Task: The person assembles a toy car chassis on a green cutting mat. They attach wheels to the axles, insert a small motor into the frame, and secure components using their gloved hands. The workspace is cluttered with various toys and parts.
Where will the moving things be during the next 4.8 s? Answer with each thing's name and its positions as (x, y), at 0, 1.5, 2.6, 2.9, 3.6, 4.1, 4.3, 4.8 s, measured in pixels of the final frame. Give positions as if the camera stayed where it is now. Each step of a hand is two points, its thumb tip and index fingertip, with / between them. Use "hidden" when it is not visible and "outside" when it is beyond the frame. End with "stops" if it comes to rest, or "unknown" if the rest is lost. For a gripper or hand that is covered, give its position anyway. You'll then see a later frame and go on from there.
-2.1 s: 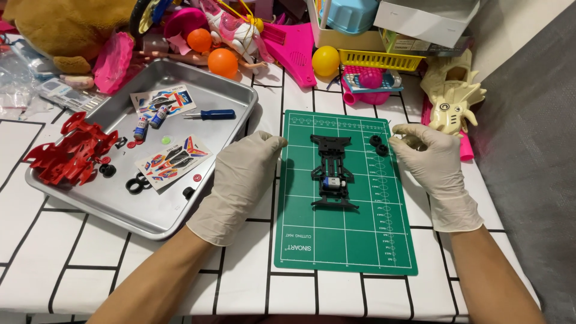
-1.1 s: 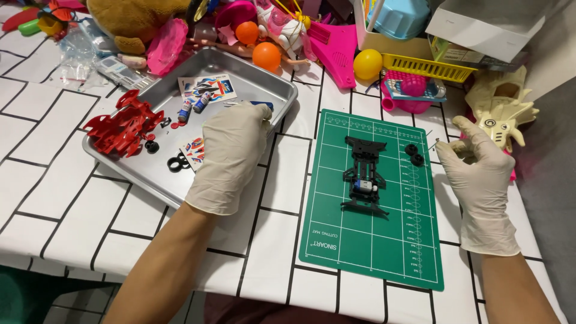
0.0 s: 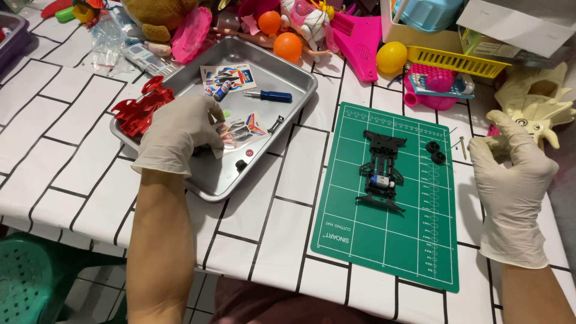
red toy car body: (142, 108) (142, 108) (142, 108) (142, 108) (142, 108) (166, 108) (180, 104) (214, 99)
left hand: (213, 148)/(221, 123) (188, 108)/(209, 98) (206, 115)/(217, 109) (191, 120)/(202, 107) (191, 93)/(210, 80) (153, 107)/(170, 84) (177, 102)/(177, 74) (214, 94)/(214, 70)
right hand: (482, 139)/(493, 113) (481, 139)/(489, 115) (477, 140)/(489, 116) (476, 136)/(488, 115) (478, 139)/(484, 115) (471, 139)/(478, 116) stops

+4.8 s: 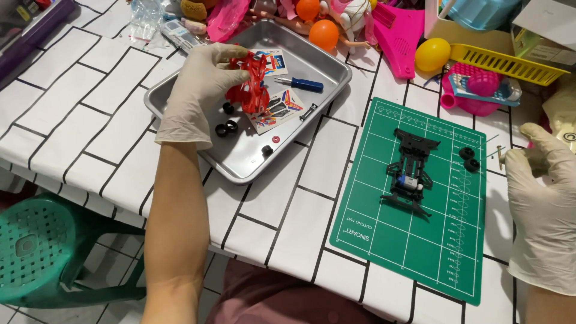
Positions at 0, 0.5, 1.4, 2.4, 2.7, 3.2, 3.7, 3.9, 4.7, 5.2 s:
red toy car body: (249, 81) (249, 74) (261, 76) stops
sticker sheet with white back: (276, 110) (276, 110) (288, 101) (234, 62) stops
small green gear: hidden hidden hidden hidden hidden hidden hidden (402, 138) (411, 172) (420, 172)
left hand: (248, 76)/(251, 52) (251, 67)/(245, 37) (263, 120)/(275, 113) (253, 104)/(256, 97) (253, 100)/(260, 97) (259, 93)/(257, 92) (349, 106)/(356, 95) (392, 143)/(402, 137) (403, 180)/(421, 164) (412, 182)/(432, 166)
right hand: (513, 150)/(523, 126) (509, 148)/(523, 127) (518, 147)/(530, 121) (485, 167)/(479, 142) (496, 174)/(484, 149) (474, 158)/(477, 138) (460, 166)/(464, 146) (485, 158)/(498, 142) (491, 155)/(502, 143) (486, 163)/(487, 151)

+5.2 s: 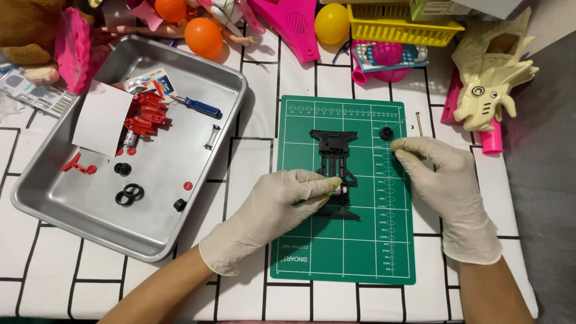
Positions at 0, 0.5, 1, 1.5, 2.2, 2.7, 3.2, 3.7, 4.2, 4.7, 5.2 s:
black wheel with metal axle: (396, 150) hidden hidden hidden hidden (348, 201) (348, 203) (348, 202) (345, 202) hidden hidden
left hand: (327, 200)/(339, 183) (335, 192)/(348, 182) (350, 185)/(335, 194) (336, 177)/(334, 201) (355, 179)/(349, 190) (333, 220)/(344, 192) (336, 222)/(338, 195) (337, 220)/(338, 199) (335, 218)/(338, 198) (335, 220)/(338, 198) (326, 185)/(310, 150)
right hand: (396, 154)/(394, 142) (383, 196)/(376, 192) (377, 196)/(368, 196) (380, 200)/(367, 198) (373, 200)/(372, 202) (370, 201)/(366, 202) (367, 201)/(361, 204) (369, 200)/(362, 203) (365, 199)/(359, 204) (354, 198)/(349, 202) (355, 196)/(348, 198)

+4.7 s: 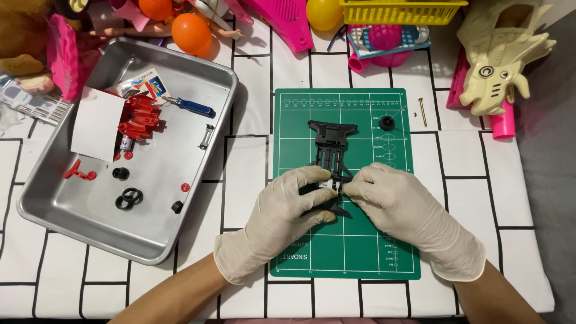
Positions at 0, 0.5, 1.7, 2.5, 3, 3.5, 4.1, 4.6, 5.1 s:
black toy car chassis: (330, 163) (329, 162) (302, 162) (295, 160) (296, 159) stops
black wheel with metal axle: hidden hidden (330, 191) (343, 186) (345, 188) (345, 189) (342, 191) (341, 191) (338, 193)
left hand: (334, 215)/(336, 193) (322, 181)/(304, 144) (320, 196)/(310, 161) (316, 194)/(309, 161) (317, 193)/(309, 163) stops
right hand: (354, 193)/(348, 197) (355, 190)/(347, 193) (335, 196)/(328, 184) (348, 195)/(340, 180) (346, 199)/(339, 180) (345, 199)/(337, 178) (342, 202)/(335, 183) (341, 200)/(332, 180) (338, 201)/(330, 183)

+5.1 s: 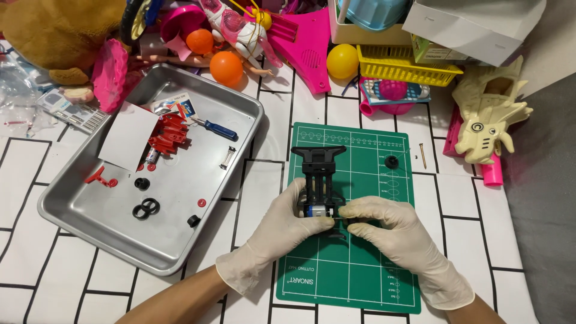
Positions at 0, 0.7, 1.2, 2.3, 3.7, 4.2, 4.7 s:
black wheel with metal axle: (349, 221) (347, 222) (348, 221) (345, 216) (339, 214) (343, 208) (341, 213)
left hand: (333, 222)/(325, 194) (334, 222)/(326, 196) (334, 222)/(326, 193) (333, 221)/(326, 191) (331, 217)/(326, 189) (313, 194)/(324, 181) (329, 216)/(325, 185)
right hand: (349, 228)/(343, 211) (347, 229)/(341, 211) (346, 231)/(341, 211) (342, 229)/(343, 202) (337, 226)/(340, 209) (343, 218)/(345, 199) (342, 224)/(344, 206)

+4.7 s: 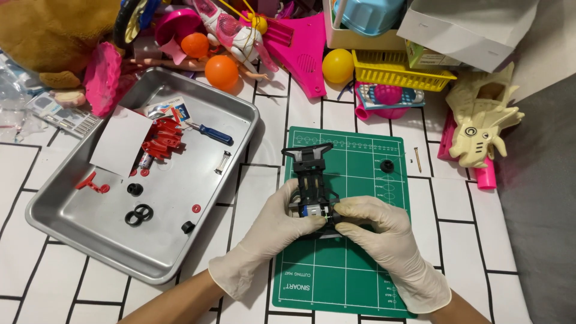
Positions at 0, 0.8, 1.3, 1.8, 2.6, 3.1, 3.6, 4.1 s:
black toy car chassis: (312, 187) (314, 192) (316, 192) (322, 192) (322, 194) (324, 196) (322, 191) (347, 201)
left hand: (324, 220)/(320, 189) (326, 225)/(320, 196) (328, 224)/(320, 190) (328, 224)/(313, 174) (324, 224)/(305, 177) (315, 215)/(315, 181) (322, 216)/(298, 167) (349, 236)/(325, 182)
right hand: (337, 228)/(339, 210) (336, 234)/(339, 214) (337, 234)/(341, 218) (340, 234)/(344, 219) (339, 232)/(342, 214) (340, 230)/(343, 213) (344, 234)/(359, 193) (332, 228)/(335, 190)

